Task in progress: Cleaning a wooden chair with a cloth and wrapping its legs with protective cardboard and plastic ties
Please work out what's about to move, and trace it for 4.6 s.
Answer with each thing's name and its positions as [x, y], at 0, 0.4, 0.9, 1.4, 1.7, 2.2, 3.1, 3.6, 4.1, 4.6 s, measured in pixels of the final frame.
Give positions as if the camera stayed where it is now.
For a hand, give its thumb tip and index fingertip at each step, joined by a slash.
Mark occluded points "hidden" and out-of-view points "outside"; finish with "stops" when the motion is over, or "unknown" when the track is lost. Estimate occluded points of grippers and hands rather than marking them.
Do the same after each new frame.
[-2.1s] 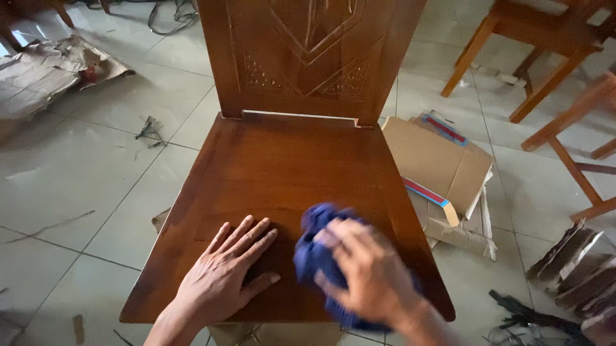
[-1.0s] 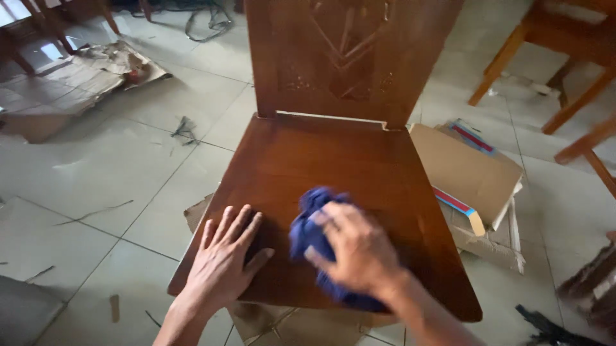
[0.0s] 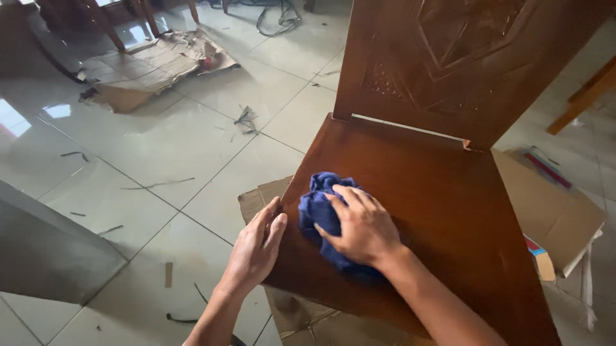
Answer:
blue cloth: [332, 221] [297, 252] [304, 236] [305, 225] [312, 197] [400, 205] [442, 188] [435, 180] [358, 152] [332, 160]
left hand: [282, 220]/[278, 201] [270, 209]/[272, 196] [283, 214]/[275, 194] [306, 230]/[292, 198] [322, 232]/[295, 189] [339, 246]/[322, 209] [366, 216]/[359, 185] [367, 213]/[360, 182] [370, 211]/[362, 180] [368, 205]/[362, 190]
right hand: [319, 225]/[330, 192] [275, 279]/[275, 230] [303, 262]/[288, 214] [296, 259]/[286, 218] [308, 213]/[297, 177] [390, 205]/[404, 178] [429, 181]/[446, 169] [424, 177]/[442, 155] [345, 147]/[362, 124] [324, 171]/[328, 142]

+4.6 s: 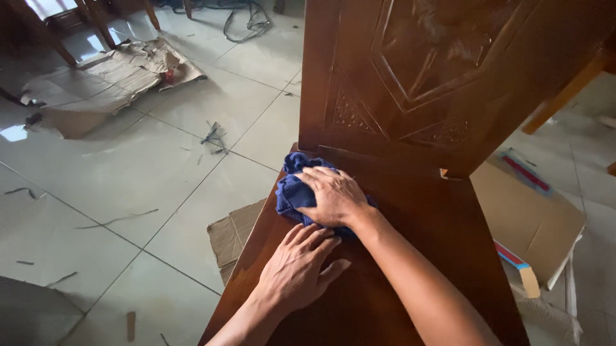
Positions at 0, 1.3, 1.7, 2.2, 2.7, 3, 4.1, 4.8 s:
blue cloth: [306, 194] [461, 245] [392, 272] [385, 254] [425, 235] [432, 245] [428, 129] [372, 120]
left hand: [346, 264]/[339, 240] [344, 266]/[335, 229] [342, 267]/[337, 231] [343, 264]/[338, 227] [353, 231]/[343, 217] [367, 224]/[363, 196] [375, 220]/[362, 188] [372, 219]/[360, 191]
right hand: [297, 208]/[300, 172] [446, 247]/[462, 218] [371, 293]/[371, 249] [367, 258]/[368, 224] [408, 246]/[415, 220] [422, 261]/[416, 224] [412, 135]/[386, 128] [358, 131]/[338, 122]

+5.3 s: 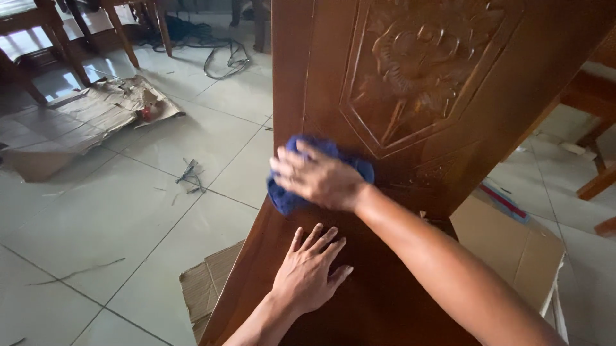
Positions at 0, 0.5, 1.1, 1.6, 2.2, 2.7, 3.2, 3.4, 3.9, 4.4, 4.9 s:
blue cloth: [310, 173] [418, 131] [471, 106] [460, 114] [466, 88] [499, 68] [458, 95] [453, 104] outside outside [366, 8]
left hand: [348, 269]/[341, 239] [346, 270]/[339, 239] [348, 267]/[341, 237] [345, 265]/[338, 237] [344, 262]/[337, 233] [336, 261]/[329, 235] [358, 228]/[341, 216] [369, 212]/[358, 191] [366, 224]/[352, 197] [362, 218]/[342, 193] [356, 210]/[335, 189]
right hand: [295, 176]/[273, 173] [396, 143]/[402, 113] [439, 121]/[458, 80] [429, 132]/[436, 103] [429, 106]/[455, 63] [480, 81]/[495, 42] [430, 112]/[446, 71] [436, 114]/[443, 83] outside outside [331, 37]/outside

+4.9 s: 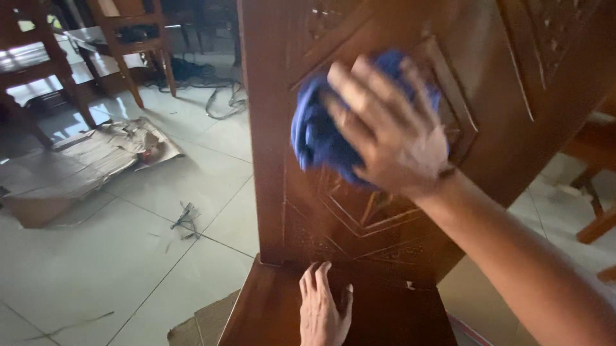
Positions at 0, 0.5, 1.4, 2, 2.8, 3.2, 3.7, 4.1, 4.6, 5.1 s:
blue cloth: [346, 115] [344, 189] [341, 282] [381, 311] [407, 327] outside outside outside outside outside
left hand: [350, 287]/[328, 263] [348, 288]/[326, 262] outside [390, 322]/[371, 334] [381, 298]/[375, 302] [397, 304]/[385, 309] [404, 310]/[396, 309] [406, 314]/[398, 312] outside outside

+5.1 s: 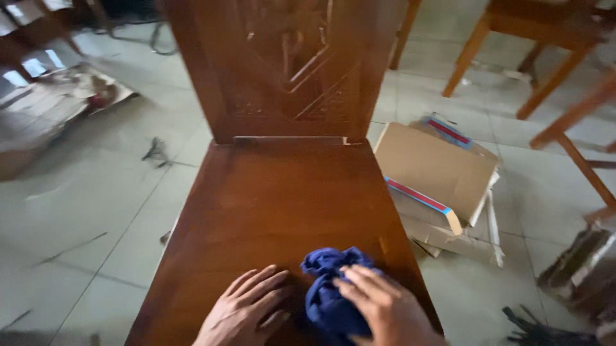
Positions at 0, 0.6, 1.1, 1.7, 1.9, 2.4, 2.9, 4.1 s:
blue cloth: [337, 290] [269, 309] [302, 277] [136, 326] outside [317, 329] [458, 339] outside
left hand: [284, 315]/[288, 287] [192, 335]/[179, 298] [185, 333]/[169, 298] [68, 345]/[64, 325] outside/[63, 336] outside/[252, 333] outside [138, 335]/[122, 321]
right hand: [348, 327]/[338, 279] [267, 323]/[264, 276] [299, 274]/[308, 241] outside/[113, 296] outside/[106, 332] outside/[329, 306] [453, 332]/[471, 313] [394, 331]/[411, 323]

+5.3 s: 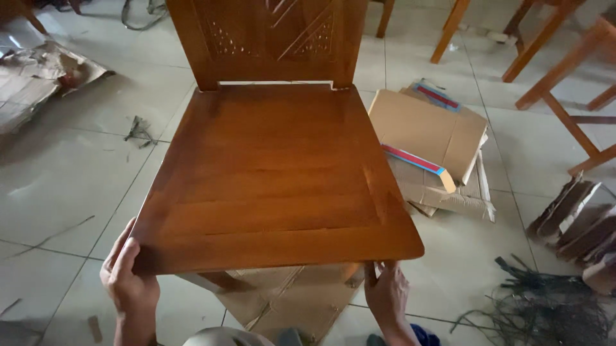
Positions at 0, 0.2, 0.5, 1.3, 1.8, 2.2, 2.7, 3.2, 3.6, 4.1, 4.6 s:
carved wooden chair: [279, 130] [280, 131] [283, 133] [251, 137] [249, 129] [275, 129] [298, 133] stops
left hand: [134, 246]/[135, 218] [133, 247]/[135, 219] [140, 239]/[144, 217] [123, 275]/[139, 260] [243, 278]/[244, 270] [365, 273]/[337, 237] [352, 286]/[341, 268] [372, 319]/[375, 322] [390, 335]/[390, 336] [424, 345]/outside [409, 331]/[406, 334]
right hand: [367, 262]/[382, 251] [367, 261]/[381, 255] [366, 258]/[385, 249] [363, 232]/[372, 223] [365, 162]/[367, 156] [398, 158]/[389, 156] [403, 249]/[403, 249] [458, 248]/[452, 230] [512, 276]/[502, 256] outside/[606, 317] outside/[603, 337]

